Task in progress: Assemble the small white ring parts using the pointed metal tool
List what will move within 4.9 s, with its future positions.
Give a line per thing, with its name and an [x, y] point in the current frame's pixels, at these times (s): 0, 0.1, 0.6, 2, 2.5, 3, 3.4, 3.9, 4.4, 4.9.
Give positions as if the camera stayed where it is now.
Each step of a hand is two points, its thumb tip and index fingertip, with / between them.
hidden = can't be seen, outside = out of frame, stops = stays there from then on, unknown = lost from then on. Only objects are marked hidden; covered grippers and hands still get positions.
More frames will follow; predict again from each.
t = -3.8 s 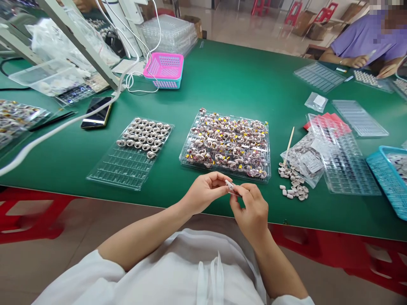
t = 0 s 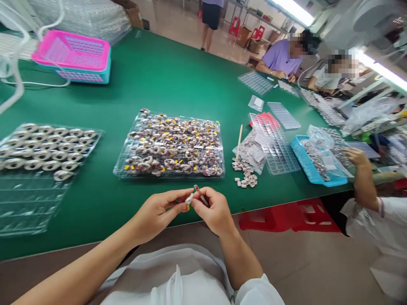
white ring-shaped earbud part: [189, 200] [191, 200] [190, 201] [186, 200] [186, 199] [184, 200] [185, 202] [188, 200] [183, 206] [177, 200]
pointed metal tweezers: [202, 197] [203, 196] [201, 197] hidden [201, 206] [199, 206] [188, 221] [191, 221] [187, 228] [208, 211]
left hand: [190, 205]/[196, 194] [190, 205]/[193, 196] [185, 206]/[190, 203] [186, 205]/[184, 202] [185, 208]/[185, 203] [183, 207]/[184, 203] [184, 208]/[184, 204] [181, 203]/[186, 195] [183, 208]/[186, 205] [182, 200]/[185, 197]
right hand: [191, 202]/[194, 202] [192, 201]/[194, 203] [191, 202]/[190, 205] [193, 210]/[184, 207] [192, 207]/[188, 205] [190, 208]/[185, 207] [191, 214]/[179, 209] [193, 211]/[183, 208] [193, 215]/[179, 211] [199, 205]/[195, 202]

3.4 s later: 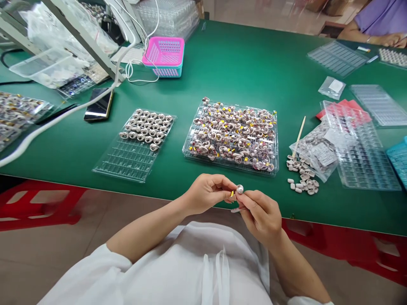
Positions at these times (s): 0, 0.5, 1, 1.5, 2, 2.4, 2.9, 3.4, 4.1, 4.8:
white ring-shaped earbud part: [239, 191] [242, 189] [237, 193] [233, 187] [232, 186] [235, 186] [237, 187] [237, 188] [238, 191] [240, 190]
pointed metal tweezers: [240, 209] [244, 210] [239, 215] [262, 206] [285, 197] [294, 211] [282, 208] [279, 207] [278, 204] [257, 194]
left hand: [240, 196]/[237, 191] [237, 191]/[239, 183] [239, 196]/[239, 193] [239, 188]/[240, 186] [237, 186]/[237, 184] [237, 186]/[239, 182] [239, 186]/[241, 182] [240, 188]/[241, 183] [240, 191]/[242, 189] [242, 190]/[245, 188]
right hand: [242, 203]/[234, 196] [244, 201]/[238, 196] [244, 205]/[234, 198] [251, 197]/[249, 193] [282, 195]/[266, 187] [267, 200]/[268, 193] [262, 202]/[267, 196] [258, 200]/[263, 195] [259, 202]/[261, 198] [243, 195]/[244, 190]

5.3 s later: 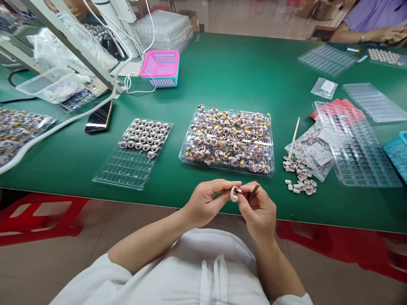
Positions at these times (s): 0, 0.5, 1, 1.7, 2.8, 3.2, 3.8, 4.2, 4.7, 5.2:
white ring-shaped earbud part: [235, 194] [238, 198] [236, 199] [235, 196] [230, 187] [231, 187] [235, 191] [236, 192] stops
left hand: [235, 194]/[243, 186] [238, 198]/[246, 189] [236, 198]/[244, 192] [237, 195]/[241, 188] [233, 185]/[235, 182] [236, 188]/[235, 185] [237, 191]/[236, 186] [238, 192]/[236, 187] [237, 194]/[237, 189] [237, 195]/[237, 190]

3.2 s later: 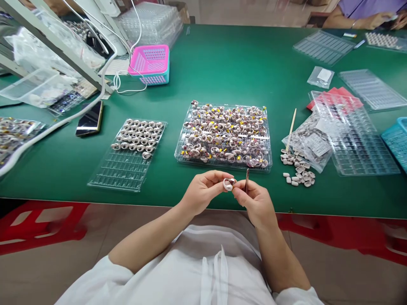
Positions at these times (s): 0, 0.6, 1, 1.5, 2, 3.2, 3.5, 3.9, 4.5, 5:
white ring-shaped earbud part: [228, 184] [232, 187] [233, 189] [234, 191] [233, 191] [228, 188] [231, 193] [231, 194] [232, 195] [233, 200]
pointed metal tweezers: [247, 183] [250, 183] [251, 183] [254, 191] [252, 185] [277, 204] [277, 207] [271, 202] [271, 200] [266, 189]
left hand: [233, 184]/[232, 181] [234, 187]/[233, 182] [235, 188]/[233, 183] [234, 191]/[234, 185] [234, 191]/[235, 186] [228, 193]/[229, 189] [228, 194]/[233, 190] [228, 193]/[233, 190] [229, 194]/[233, 190] [231, 200]/[235, 196]
right hand: [234, 189]/[233, 191] [238, 188]/[237, 189] [238, 188]/[238, 189] [239, 192]/[239, 192] [238, 191]/[238, 191] [261, 199]/[258, 193] [262, 204]/[263, 198] [258, 200]/[258, 196] [259, 199]/[258, 195] [259, 191]/[256, 190]

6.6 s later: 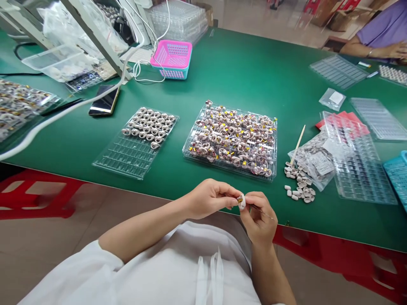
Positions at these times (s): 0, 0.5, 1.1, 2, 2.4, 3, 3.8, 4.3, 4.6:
white ring-shaped earbud part: [242, 202] [241, 200] [242, 199] [234, 189] [235, 186] [237, 190] [233, 186] [233, 190] [234, 191]
pointed metal tweezers: [251, 211] [252, 212] [260, 200] [308, 196] [308, 196] [251, 205] [262, 200] [257, 203] [261, 201]
small white cap: hidden hidden hidden hidden [300, 189] [246, 182] hidden hidden hidden
left hand: [239, 203]/[244, 200] [242, 200]/[244, 198] [241, 203]/[243, 200] [238, 190]/[236, 194] [239, 187]/[238, 189] [242, 191]/[246, 190] [236, 186]/[236, 184] [234, 190]/[235, 186] [235, 190]/[237, 186]
right hand: [242, 205]/[244, 201] [241, 204]/[241, 203] [242, 202]/[245, 203] [304, 193]/[298, 189] [300, 190]/[297, 186] [245, 196]/[244, 184] [239, 195]/[240, 190] stops

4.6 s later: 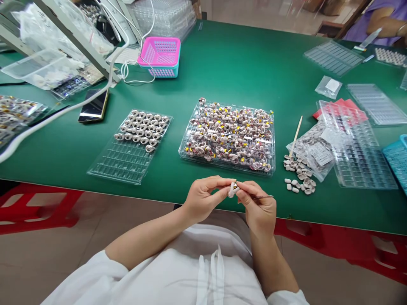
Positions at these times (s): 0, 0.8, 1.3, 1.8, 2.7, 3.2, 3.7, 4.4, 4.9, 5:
white ring-shaped earbud part: [233, 190] [233, 192] [236, 192] [239, 194] [232, 208] [243, 209] [236, 205] [231, 193] [229, 201] [227, 202]
pointed metal tweezers: [261, 197] [262, 194] [261, 191] [259, 192] [248, 211] [262, 213] [254, 215] [239, 207] [238, 223] [239, 226]
small white cap: hidden [235, 186] [237, 186] [237, 188] [238, 198] [238, 204] [230, 201] [235, 192] [232, 196] [230, 197]
left hand: [234, 189]/[236, 184] [232, 190]/[240, 183] [231, 191]/[242, 184] [235, 196]/[243, 187] [236, 203]/[231, 190] [242, 225]/[251, 193] [235, 214]/[244, 191] [232, 189]/[228, 193] [232, 196]/[229, 198] [228, 199]/[226, 199]
right hand: [238, 192]/[238, 186] [238, 192]/[239, 186] [239, 192]/[239, 185] [240, 194]/[240, 186] [235, 209]/[227, 198] [239, 211]/[233, 209] [233, 206]/[227, 205] [234, 195]/[234, 182] [234, 201]/[231, 188] [230, 202]/[228, 190]

